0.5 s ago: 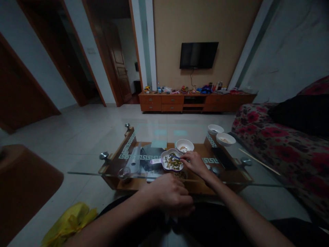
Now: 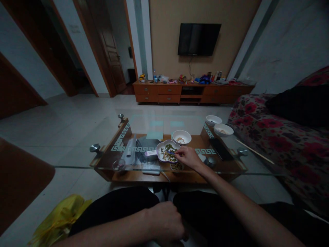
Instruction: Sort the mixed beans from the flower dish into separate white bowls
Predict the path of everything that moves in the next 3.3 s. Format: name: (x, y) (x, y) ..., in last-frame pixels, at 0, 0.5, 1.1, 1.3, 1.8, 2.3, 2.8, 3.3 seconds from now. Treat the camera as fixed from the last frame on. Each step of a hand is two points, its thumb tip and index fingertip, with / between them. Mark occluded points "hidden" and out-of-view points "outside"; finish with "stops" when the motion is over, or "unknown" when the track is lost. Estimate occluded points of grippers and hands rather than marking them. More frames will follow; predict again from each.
small purple tweezers: (173, 152) (173, 152) (180, 143) (171, 149) (171, 152) (185, 140) (174, 150) (173, 153)
left hand: outside/(177, 238) (178, 227)/(173, 218) (178, 227)/(173, 218) (178, 229)/(174, 218) (178, 229)/(173, 218) stops
right hand: (176, 154)/(174, 156) (176, 155)/(174, 156) (183, 145)/(181, 145) (175, 152)/(173, 152) (175, 154)/(174, 154) (187, 142)/(186, 142) (177, 153)/(176, 154) (177, 155)/(176, 156)

